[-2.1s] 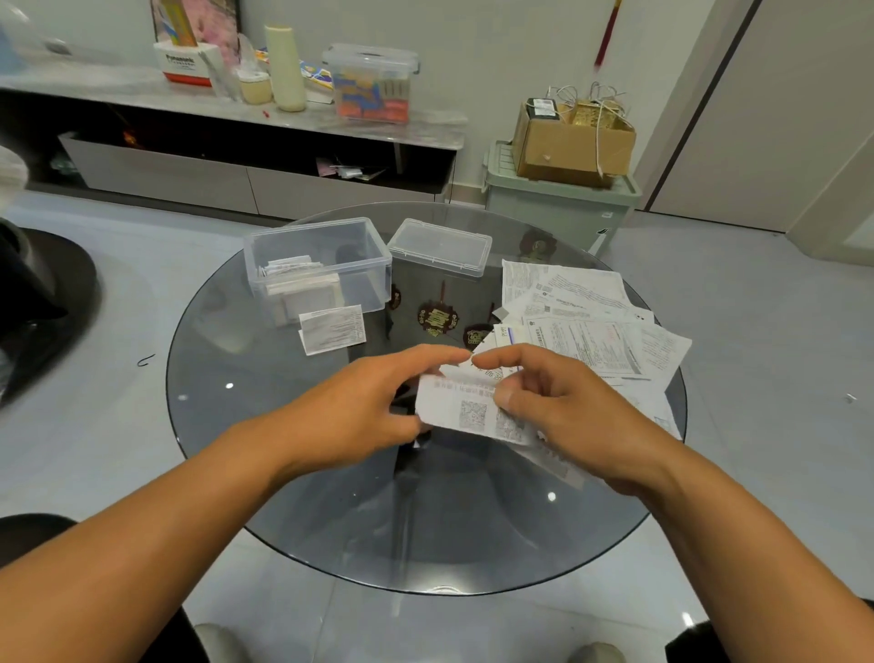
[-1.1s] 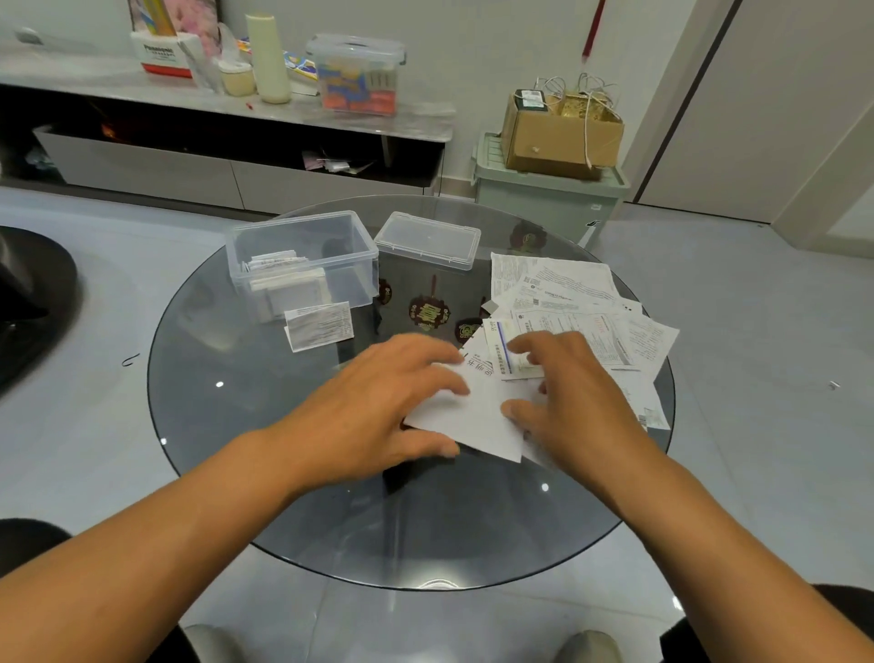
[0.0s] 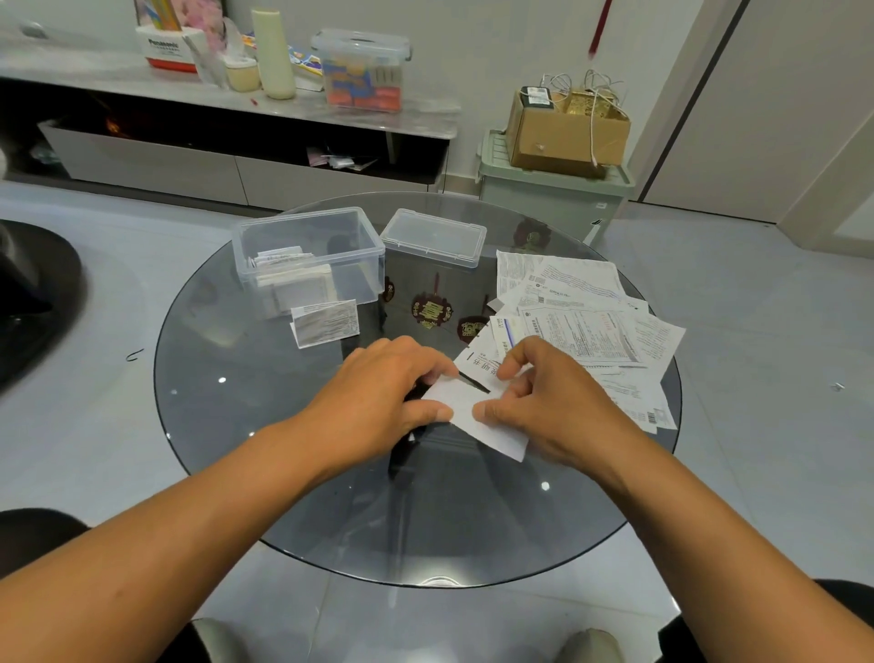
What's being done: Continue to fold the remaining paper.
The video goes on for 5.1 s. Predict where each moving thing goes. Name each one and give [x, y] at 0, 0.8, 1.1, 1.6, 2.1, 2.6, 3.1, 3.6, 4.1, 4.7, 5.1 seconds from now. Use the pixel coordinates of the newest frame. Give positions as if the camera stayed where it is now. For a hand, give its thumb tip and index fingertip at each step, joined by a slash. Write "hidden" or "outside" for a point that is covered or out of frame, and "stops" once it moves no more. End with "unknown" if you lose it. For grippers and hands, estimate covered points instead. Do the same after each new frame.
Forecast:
white leaflet with QR code: [471, 414] [455, 409] [476, 420] [371, 327] [365, 321] stops
small white paper slip: hidden hidden hidden [572, 326] [568, 333] [452, 382] [469, 397] [472, 403] [468, 393] [445, 384] [445, 394]
left hand: [451, 406]/[458, 367] [459, 418]/[470, 348] [485, 436]/[489, 421] [354, 364]/[394, 341] [444, 400]/[460, 358] [439, 429]/[449, 383] [453, 406]/[446, 325] [435, 416]/[450, 397] [448, 399]/[456, 366] [450, 400]/[458, 352] [461, 410]/[459, 379]
right hand: [472, 407]/[500, 380] [447, 416]/[472, 373] [497, 394]/[487, 378] [507, 356]/[540, 361] [570, 347]/[565, 365] [483, 411]/[472, 403] [480, 402]/[499, 337] [479, 434]/[477, 388] [467, 398]/[500, 371] [460, 384]/[466, 358] [436, 407]/[462, 391]

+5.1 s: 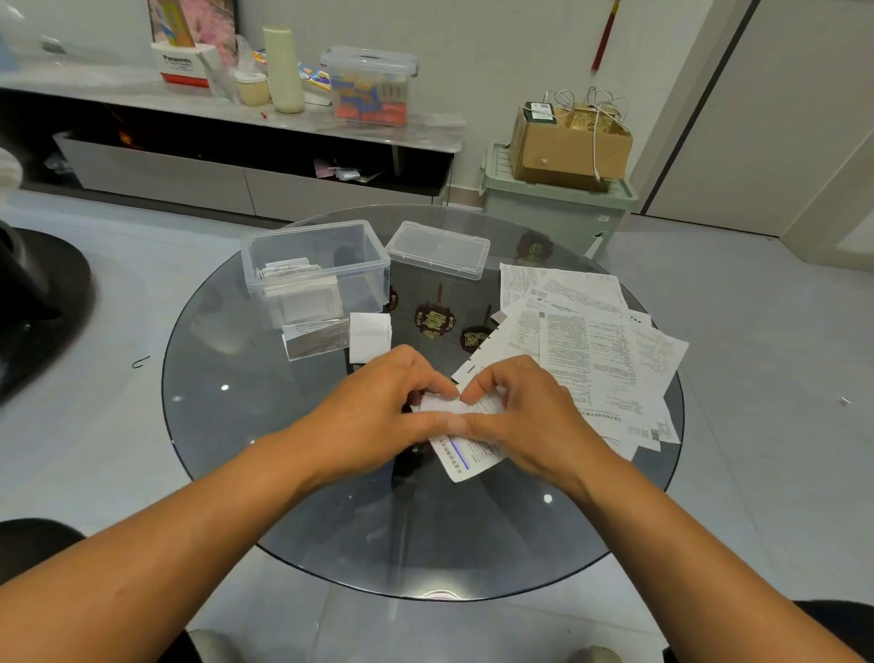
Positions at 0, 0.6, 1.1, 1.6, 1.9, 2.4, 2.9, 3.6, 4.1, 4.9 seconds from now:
small white paper slip: [448, 406] [391, 393] [340, 381] stops
leaflet with blue stripe: [468, 454] [463, 428] [471, 434] [468, 398] [479, 413] [464, 416] [453, 401] [454, 391] [380, 335] [357, 328]
densely printed leaflet: [580, 353] [580, 353] [580, 353] [580, 353] [580, 353] [580, 353] [580, 353] [580, 353] [580, 353] [534, 388]
left hand: [464, 421]/[462, 391] [400, 398]/[431, 390] [466, 414]/[460, 361] [423, 439]/[470, 387] [460, 436]/[441, 424] [451, 439]/[456, 396] [462, 445]/[456, 330] [442, 368]/[439, 333] [354, 391]/[377, 353] [446, 422]/[443, 334]
right hand: [439, 418]/[465, 403] [474, 446]/[474, 404] [455, 465]/[457, 413] [489, 402]/[484, 403] [474, 437]/[480, 387] [497, 396]/[500, 380] [478, 375]/[490, 382] [471, 375]/[473, 385] [500, 381]/[504, 358] [526, 396]/[515, 402]

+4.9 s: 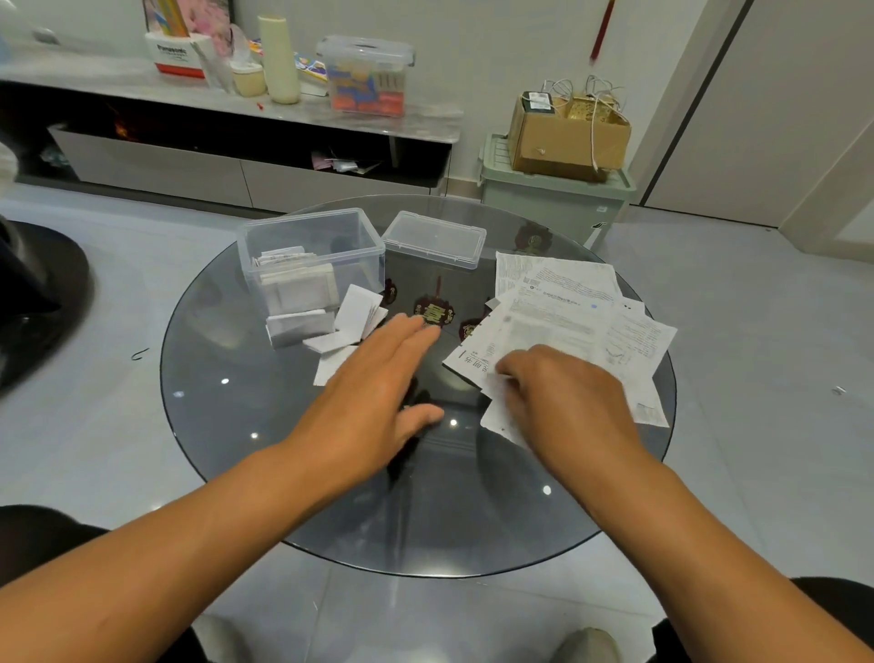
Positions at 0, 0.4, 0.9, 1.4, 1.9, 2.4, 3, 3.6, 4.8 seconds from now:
densely printed leaflet: [526, 369] [470, 384] [467, 384] [463, 383] [457, 367] [441, 380] [448, 371] [448, 391] hidden
printed leaflet with blue logo: [557, 321] [557, 321] [557, 321] [557, 321] [557, 321] [557, 321] [557, 321] [557, 321] [459, 378]
left hand: [442, 406]/[438, 321] [437, 406]/[458, 398] [441, 400]/[440, 324] [455, 418]/[458, 358] [442, 420]/[459, 329] [449, 416]/[459, 306] [433, 377]/[430, 391] [435, 400]/[457, 360] [443, 434]/[462, 359]
right hand: [520, 381]/[510, 387] [465, 466]/[450, 383] [482, 402]/[502, 347] [495, 327]/[498, 307] [488, 357]/[496, 292] [467, 346]/[462, 336] [482, 397]/[460, 362] [449, 408]/[467, 351] [472, 411]/[473, 413]

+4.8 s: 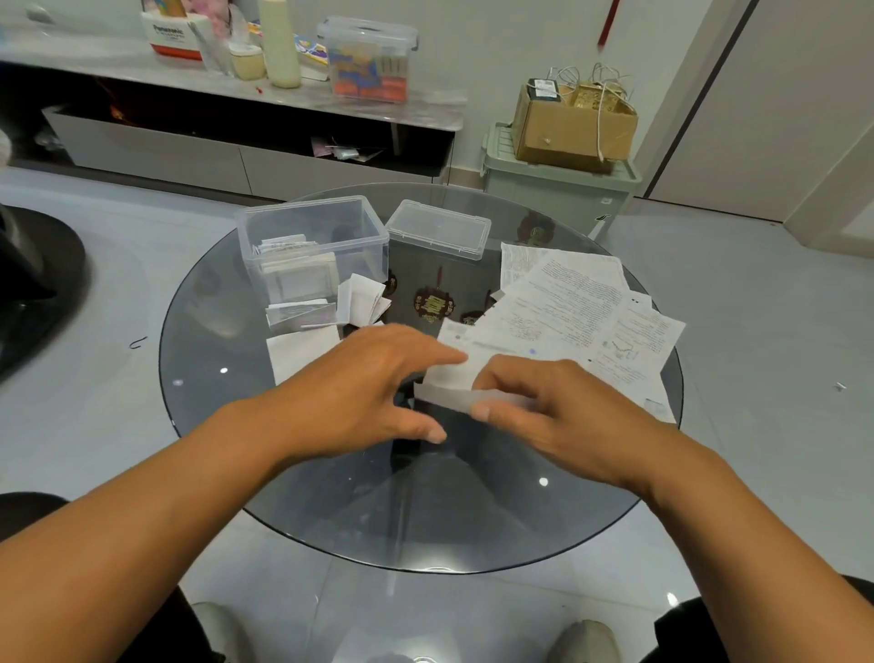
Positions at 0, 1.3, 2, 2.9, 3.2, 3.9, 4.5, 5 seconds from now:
printed leaflet with blue logo: [467, 372] [482, 378] [468, 374] [479, 374] [460, 384] [392, 335] stops
printed leaflet with diagrams: [557, 312] [557, 312] [557, 312] [557, 312] [557, 312] [557, 312] [498, 366] [513, 367]
left hand: [448, 428]/[467, 352] [489, 442]/[479, 381] [455, 380]/[443, 391] [454, 394]/[487, 368] [480, 420]/[487, 393] [423, 370]/[457, 331] [473, 428]/[486, 291] [471, 386]/[485, 362]
right hand: [478, 405]/[479, 406] [527, 328]/[532, 298] [485, 422]/[468, 368] [475, 394]/[489, 342] [503, 373]/[504, 353] [547, 425]/[532, 353] [548, 393]/[511, 371] [534, 405]/[517, 384]

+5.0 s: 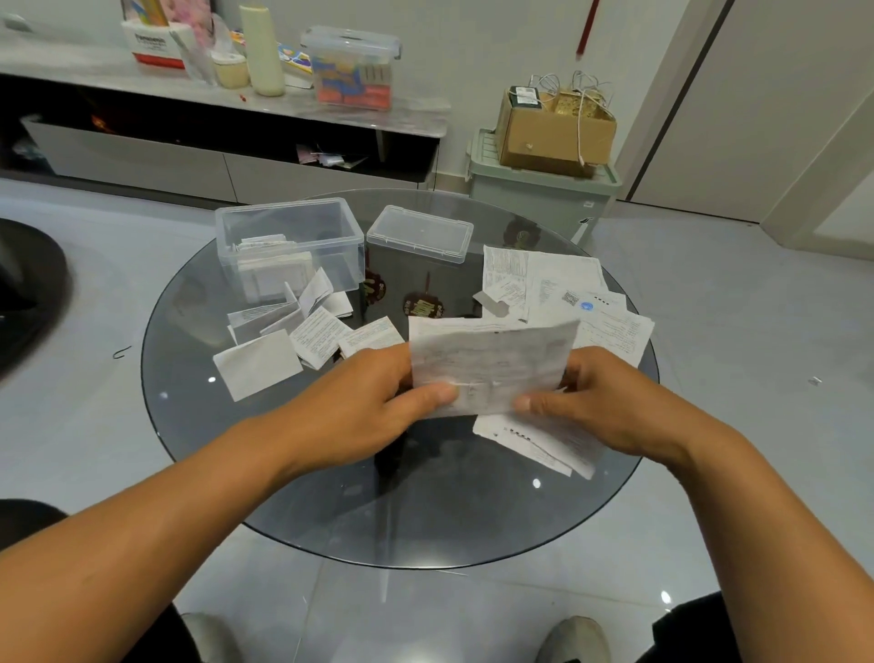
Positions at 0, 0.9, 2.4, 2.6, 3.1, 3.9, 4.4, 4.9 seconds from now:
printed leaflet with diagrams: [489, 365] [465, 367] [451, 387] [453, 389] [457, 382] [459, 380] [405, 346] [401, 343]
leaflet with black logo and title: [601, 328] [601, 328] [601, 328] [601, 328] [601, 328] [601, 328] [601, 328] [595, 372]
left hand: [452, 385]/[466, 362] [445, 401]/[458, 356] [438, 401]/[450, 365] [453, 416]/[448, 386] [438, 396]/[440, 390] [408, 404]/[444, 386] [368, 371]/[382, 370] [455, 382]/[480, 343]
right hand: [514, 403]/[498, 382] [506, 323]/[506, 295] [468, 389]/[478, 356] [476, 380]/[485, 352] [450, 403]/[456, 375] [472, 373]/[475, 364] [500, 387]/[506, 364] [544, 420]/[540, 422]

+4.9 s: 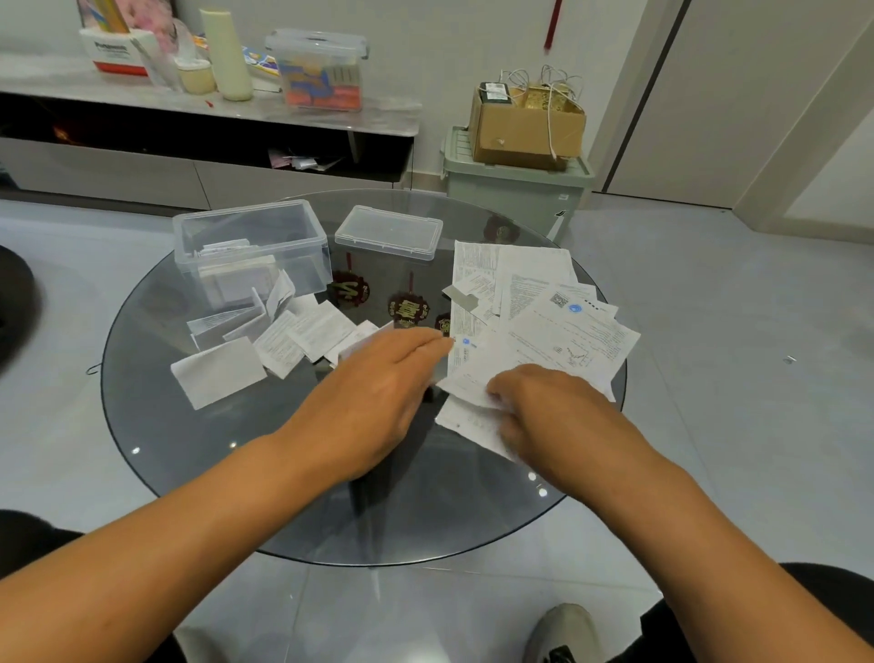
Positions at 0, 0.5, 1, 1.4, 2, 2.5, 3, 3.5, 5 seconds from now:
leaflet with black logo and title: [546, 358] [460, 395] [458, 370] [450, 382] [448, 379] [419, 377] [415, 374] [418, 379] [399, 381]
left hand: [424, 378]/[446, 337] [428, 416]/[456, 394] [438, 403]/[409, 286] [440, 435]/[447, 375] [444, 451]/[445, 376] [433, 437]/[422, 362] [416, 377]/[406, 394] [427, 397]/[428, 325] [423, 397]/[416, 370]
right hand: [514, 411]/[510, 413] [471, 454]/[449, 412] [485, 383]/[493, 348] [474, 387]/[507, 315] [517, 411]/[468, 353] [467, 390]/[436, 339] [450, 401]/[436, 370] [433, 386]/[451, 333] [420, 401]/[434, 381]

